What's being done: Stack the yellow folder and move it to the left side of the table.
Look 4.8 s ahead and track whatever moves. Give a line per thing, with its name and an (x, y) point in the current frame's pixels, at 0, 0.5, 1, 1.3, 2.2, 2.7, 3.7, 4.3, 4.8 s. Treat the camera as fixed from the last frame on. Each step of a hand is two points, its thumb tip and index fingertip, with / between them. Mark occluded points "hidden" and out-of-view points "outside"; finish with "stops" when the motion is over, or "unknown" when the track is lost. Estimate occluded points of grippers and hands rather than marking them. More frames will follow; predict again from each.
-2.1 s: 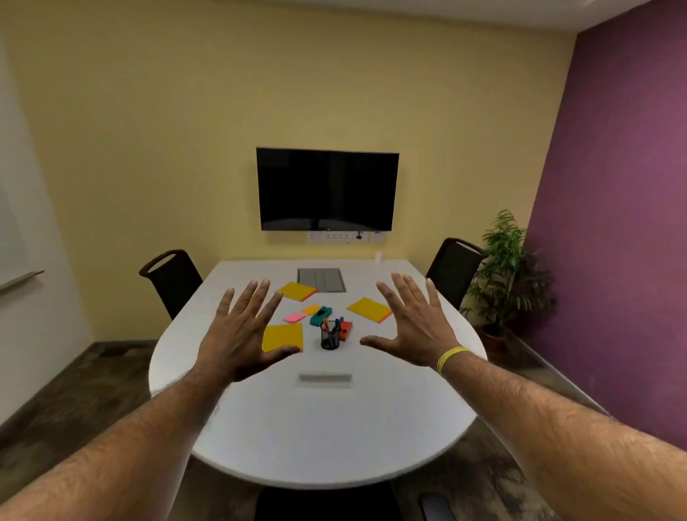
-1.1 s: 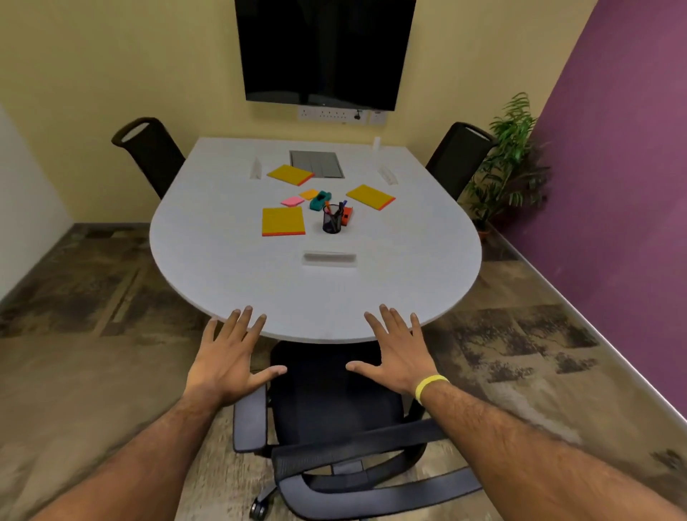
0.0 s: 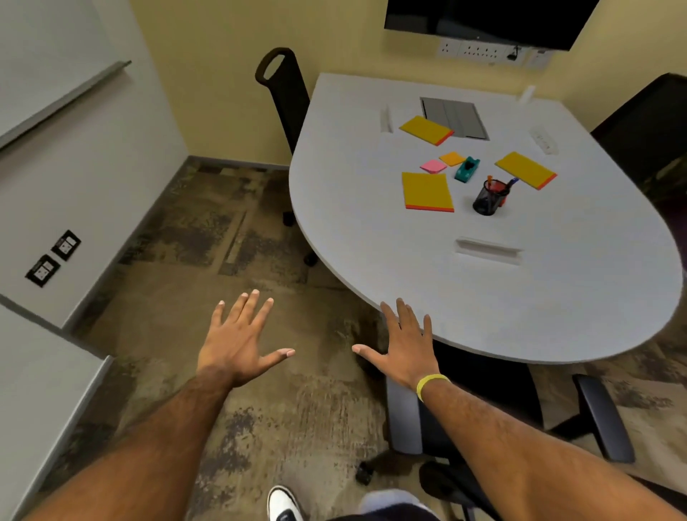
yellow notepad with red binding: (427, 191) (427, 191) (427, 191) (427, 191) (427, 191) (423, 191) (439, 156) (420, 155) (424, 163)
left hand: (289, 341)/(264, 291) (261, 244)/(247, 214) (286, 158)/(284, 139) (294, 142)/(302, 127) (348, 122)/(366, 120) (380, 136)/(397, 143) (421, 140)/(438, 140) (422, 126)/(428, 130) (427, 127)/(435, 122)
right hand: (354, 341)/(382, 299) (314, 244)/(344, 222) (318, 172)/(349, 167) (325, 160)/(358, 161) (380, 147)/(404, 159) (408, 186)/(421, 202) (444, 142)/(447, 143) (419, 145)/(423, 153) (418, 154)/(428, 160)

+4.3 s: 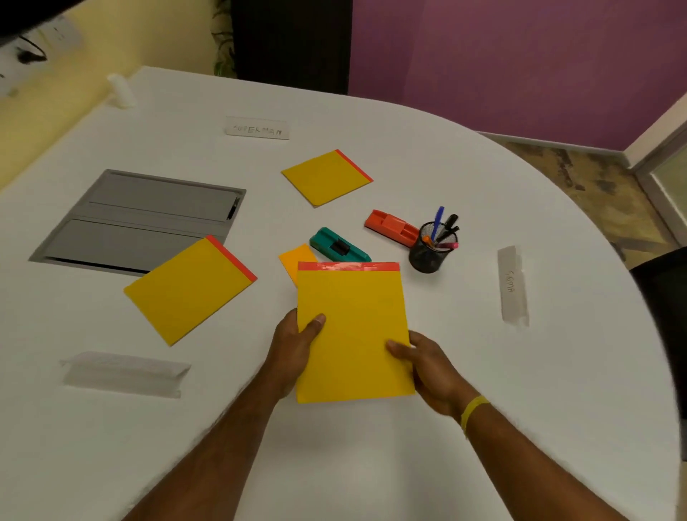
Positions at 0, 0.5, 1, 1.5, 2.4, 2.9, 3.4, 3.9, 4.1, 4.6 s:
yellow notepad with red binding: (353, 332) (362, 326) (352, 325) (350, 310) hidden hidden hidden hidden hidden hidden
yellow notepad with red binding: (190, 289) (195, 288) (199, 295) (224, 269) (345, 298) (366, 307) (371, 309) (371, 305) (364, 289) (398, 276)
yellow notepad with red binding: (327, 177) (327, 177) (327, 177) (327, 177) (327, 177) (327, 177) (328, 175) (337, 155) (320, 160) (355, 246)
left hand: (321, 315)/(321, 303) (212, 283)/(191, 260) (193, 300)/(166, 256) (202, 245)/(210, 241) (322, 278)/(316, 260) (325, 206)/(309, 191) (331, 199)/(319, 190) (312, 172)/(308, 173) (300, 165)/(298, 165) (347, 305)/(352, 295)
right hand: (391, 340)/(384, 331) (388, 344)/(387, 321) (379, 340)/(378, 320) (379, 325)/(379, 306) (373, 317)/(374, 301) (387, 324)/(391, 309) (393, 332)/(396, 317) (393, 324)/(397, 309) (384, 305)/(391, 292) (386, 292)/(393, 280)

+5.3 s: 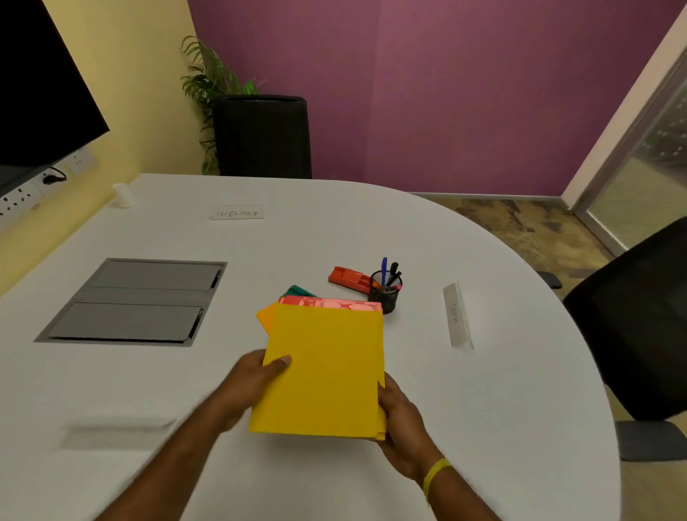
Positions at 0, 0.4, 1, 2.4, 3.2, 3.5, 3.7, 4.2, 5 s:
yellow notepad with red binding: (323, 368) (348, 412) (363, 466) hidden hidden outside outside outside (2, 317)
left hand: (290, 365)/(290, 358) (320, 424)/(308, 398) (328, 468)/(319, 444) unknown
right hand: (379, 377)/(363, 367) (383, 422)/(386, 405) (387, 463)/(395, 438) outside unknown

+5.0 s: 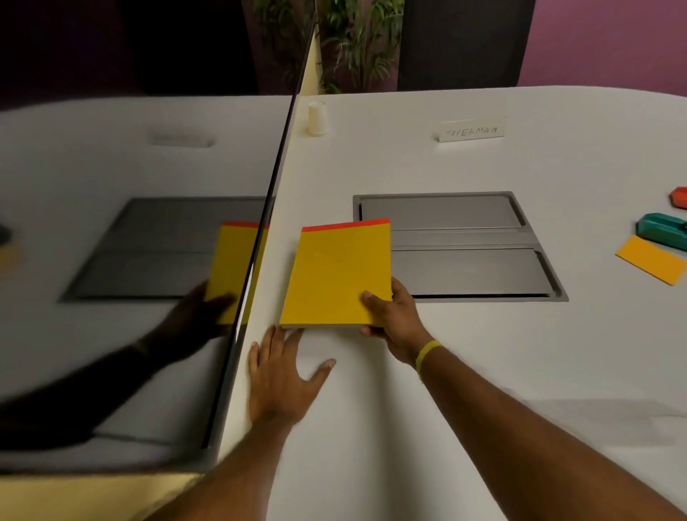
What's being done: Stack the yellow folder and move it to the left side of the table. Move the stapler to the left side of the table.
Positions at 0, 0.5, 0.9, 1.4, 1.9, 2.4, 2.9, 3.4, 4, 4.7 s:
yellow notepad with red binding: (340, 273) (306, 262) (302, 262) (310, 258) stops
left hand: (329, 358)/(298, 328) (331, 358)/(295, 331) (330, 360)/(294, 332) (328, 366)/(301, 341) outside/(494, 394) unknown
right hand: (362, 292)/(368, 277) (326, 272)/(341, 261) (320, 291)/(351, 270) (420, 394)/(440, 351) outside unknown

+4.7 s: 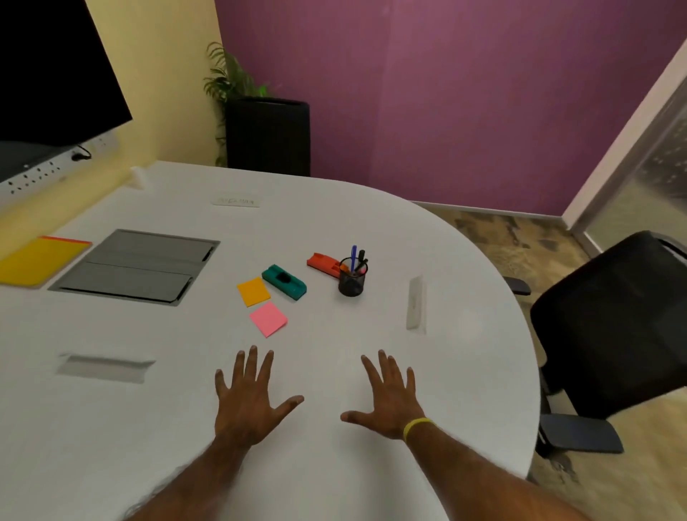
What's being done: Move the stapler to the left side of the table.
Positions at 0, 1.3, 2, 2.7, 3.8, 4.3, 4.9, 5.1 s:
teal stapler-like eraser: (284, 281) (286, 274) (251, 306) (248, 327) outside outside outside outside
orange-red stapler-like eraser: (325, 264) (325, 264) (324, 262) (299, 273) (290, 518) outside outside outside
left hand: (298, 391)/(267, 348) (285, 281)/(265, 282) (264, 291)/(237, 294) (266, 328)/(235, 316) outside outside outside outside
right hand: (343, 413)/(367, 353) (285, 287)/(295, 276) (310, 261)/(323, 243) (299, 288)/(308, 274) outside/(299, 476) outside outside outside

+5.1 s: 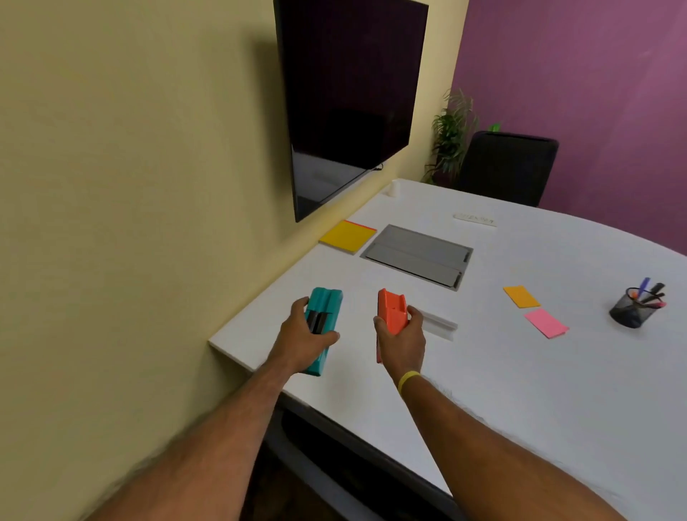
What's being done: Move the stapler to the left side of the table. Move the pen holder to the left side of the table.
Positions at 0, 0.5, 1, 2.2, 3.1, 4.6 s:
teal stapler-like eraser: (320, 328) (253, 293) (258, 267) (314, 243) (298, 237) hidden
orange-red stapler-like eraser: (391, 319) (317, 295) (308, 276) (338, 247) (325, 244) hidden
left hand: (334, 330)/(307, 298) (269, 304)/(258, 279) (273, 276)/(266, 259) (317, 255)/(312, 243) (306, 282)/(309, 261) outside/(617, 491)
right hand: (373, 313)/(406, 303) (312, 301)/(345, 293) (312, 286)/(340, 283) (332, 260)/(350, 259) (325, 299)/(354, 287) outside

